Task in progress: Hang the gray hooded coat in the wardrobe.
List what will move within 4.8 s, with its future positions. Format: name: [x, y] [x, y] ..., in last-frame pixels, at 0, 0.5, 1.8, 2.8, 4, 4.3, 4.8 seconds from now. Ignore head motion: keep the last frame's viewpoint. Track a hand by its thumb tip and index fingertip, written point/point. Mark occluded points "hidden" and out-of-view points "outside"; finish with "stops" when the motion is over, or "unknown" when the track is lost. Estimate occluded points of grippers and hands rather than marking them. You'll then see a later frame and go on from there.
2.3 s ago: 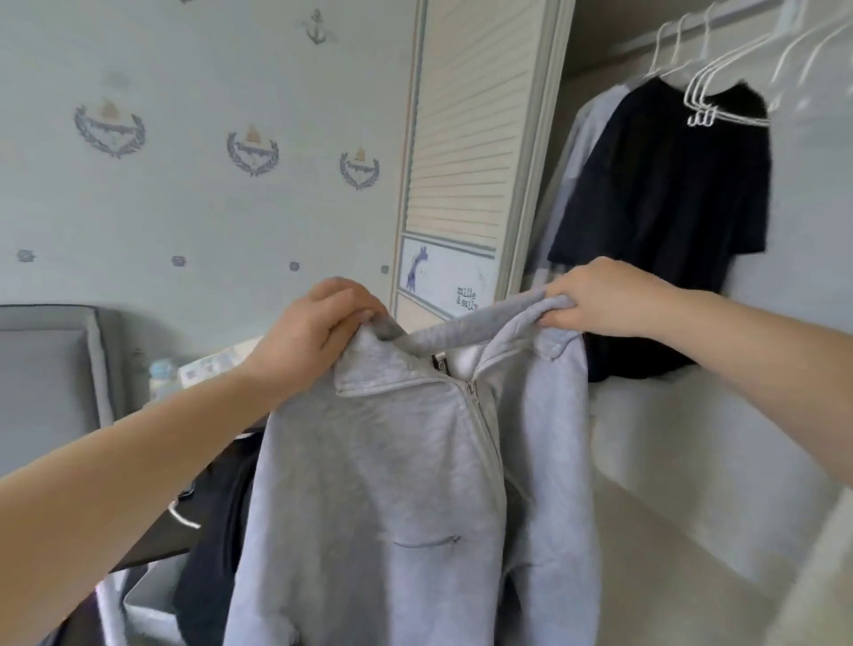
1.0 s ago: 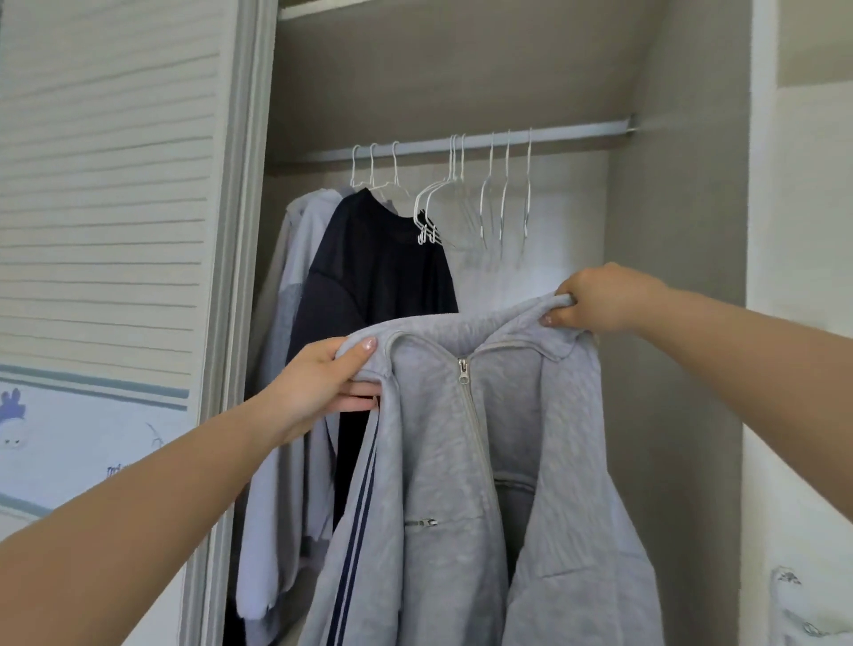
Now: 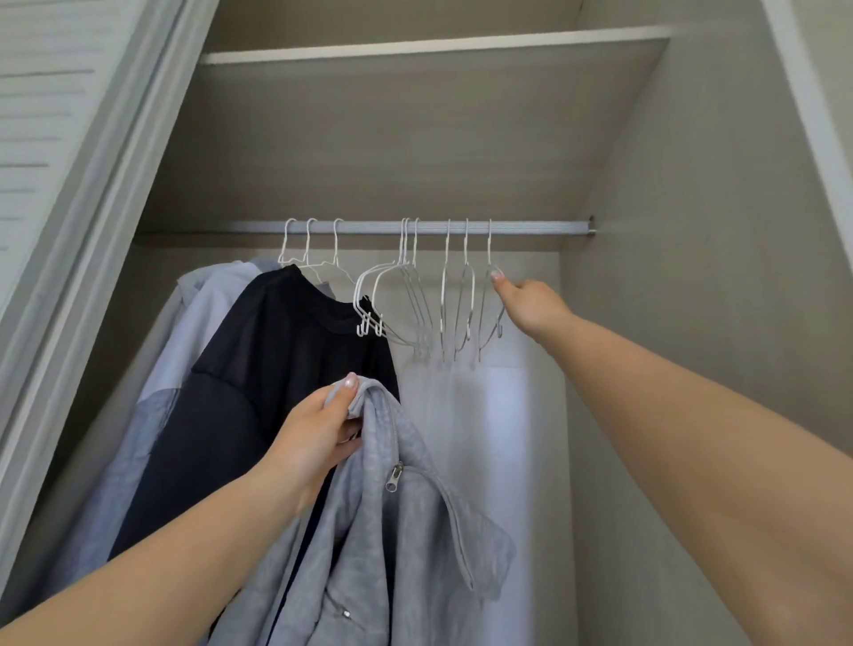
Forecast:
light gray zip coat with navy stripes: [380, 533] [400, 510] outside hidden hidden hidden hidden
white wire hanger: [492, 300] [480, 298] [508, 612] outside outside outside outside
left hand: [357, 376]/[383, 394] [358, 368]/[385, 384] outside outside outside outside unknown
right hand: [494, 271]/[508, 314] [479, 277]/[468, 289] [708, 544]/[668, 595] outside unknown

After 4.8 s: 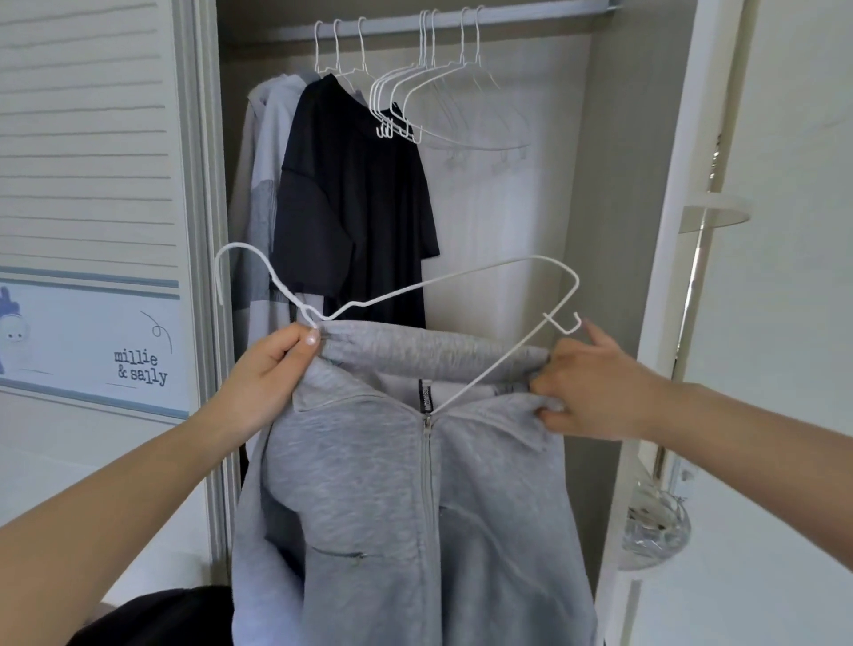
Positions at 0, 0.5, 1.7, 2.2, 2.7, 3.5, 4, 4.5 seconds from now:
light gray zip coat with navy stripes: [420, 493] [426, 505] [450, 543] [469, 572] [456, 559] [441, 578] [473, 591] [490, 592]
white wire hanger: [400, 340] [394, 347] [497, 363] [500, 377] [477, 366] [465, 396] [497, 400] [511, 388]
left hand: [315, 335]/[318, 365] [318, 374]/[336, 370] [379, 373]/[371, 377] [406, 401]/[410, 415] [373, 381]/[384, 387] [371, 411]/[372, 381] [371, 404]/[389, 384] [398, 427]/[385, 435]
right hand: [536, 412]/[556, 407] [572, 392]/[569, 378] [562, 409]/[571, 410] [550, 413]/[548, 415] [557, 383]/[552, 416] [524, 420]/[512, 412] [537, 431]/[523, 419] [551, 423]/[539, 381]

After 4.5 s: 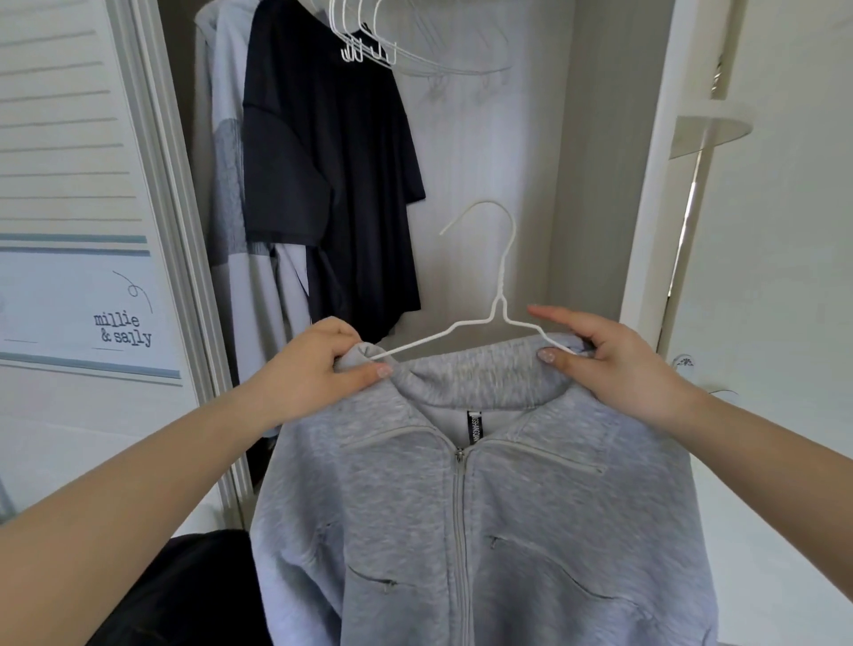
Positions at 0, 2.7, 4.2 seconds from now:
light gray zip coat with navy stripes: [480, 513] [307, 197] [348, 135]
white wire hanger: [496, 320] [309, 65] outside
left hand: [383, 367]/[372, 376] [291, 121]/[291, 91] [331, 133]/[317, 82]
right hand: [538, 352]/[524, 310] [284, 112]/[289, 117] [303, 30]/[326, 12]

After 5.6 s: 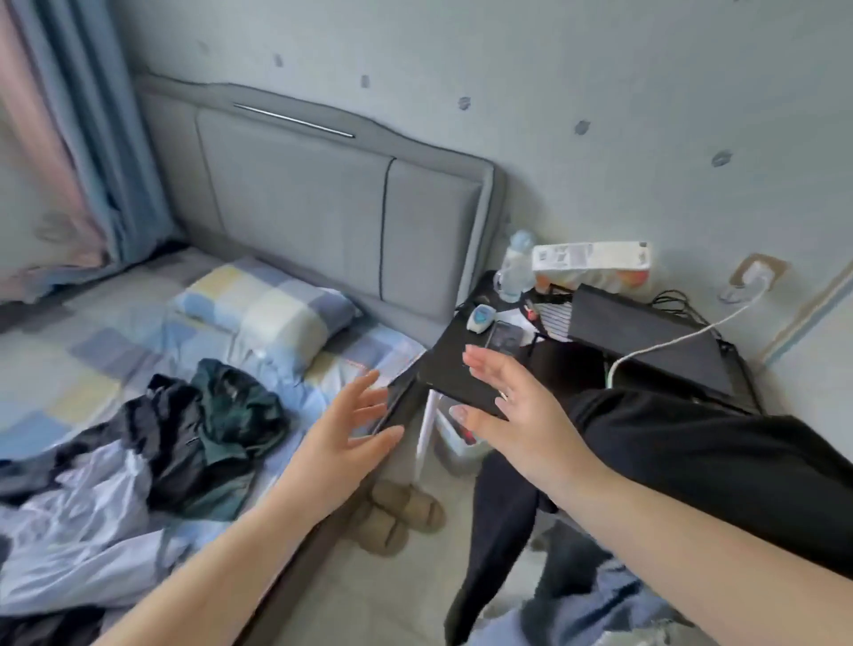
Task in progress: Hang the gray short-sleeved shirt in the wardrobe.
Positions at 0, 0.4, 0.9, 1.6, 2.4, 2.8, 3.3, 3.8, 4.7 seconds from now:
left hand: [396, 431]/[384, 373] outside outside outside outside outside outside outside outside
right hand: [448, 411]/[460, 353] [88, 508]/[95, 452] outside outside outside outside outside outside [222, 552]/[207, 567]

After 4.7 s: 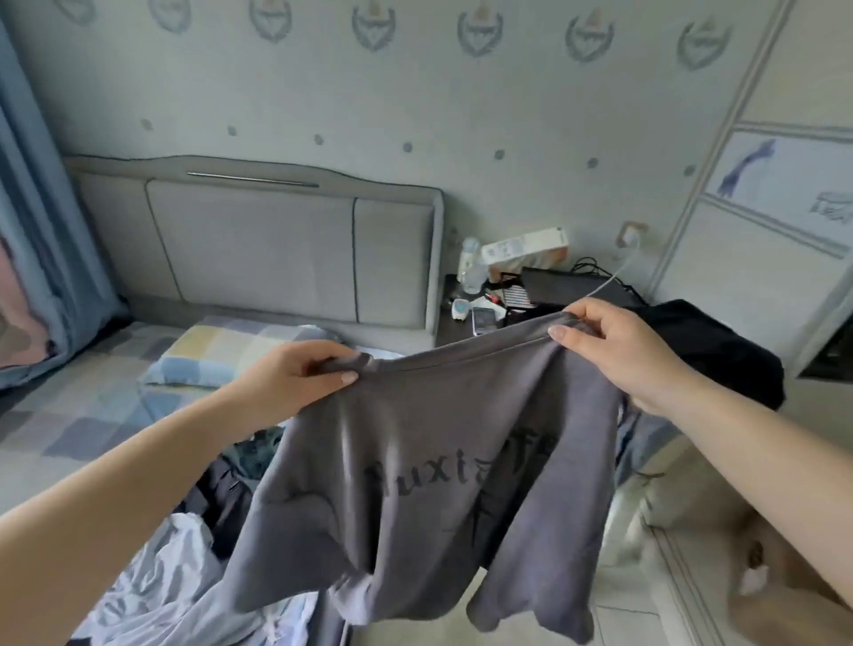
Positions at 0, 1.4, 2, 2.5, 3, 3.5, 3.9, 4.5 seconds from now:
dark gray printed short-sleeved shirt: [433, 480] outside outside outside outside outside outside outside
left hand: [352, 380]/[358, 369] outside outside outside outside outside outside outside
right hand: [545, 331]/[548, 331] outside outside outside outside outside outside outside

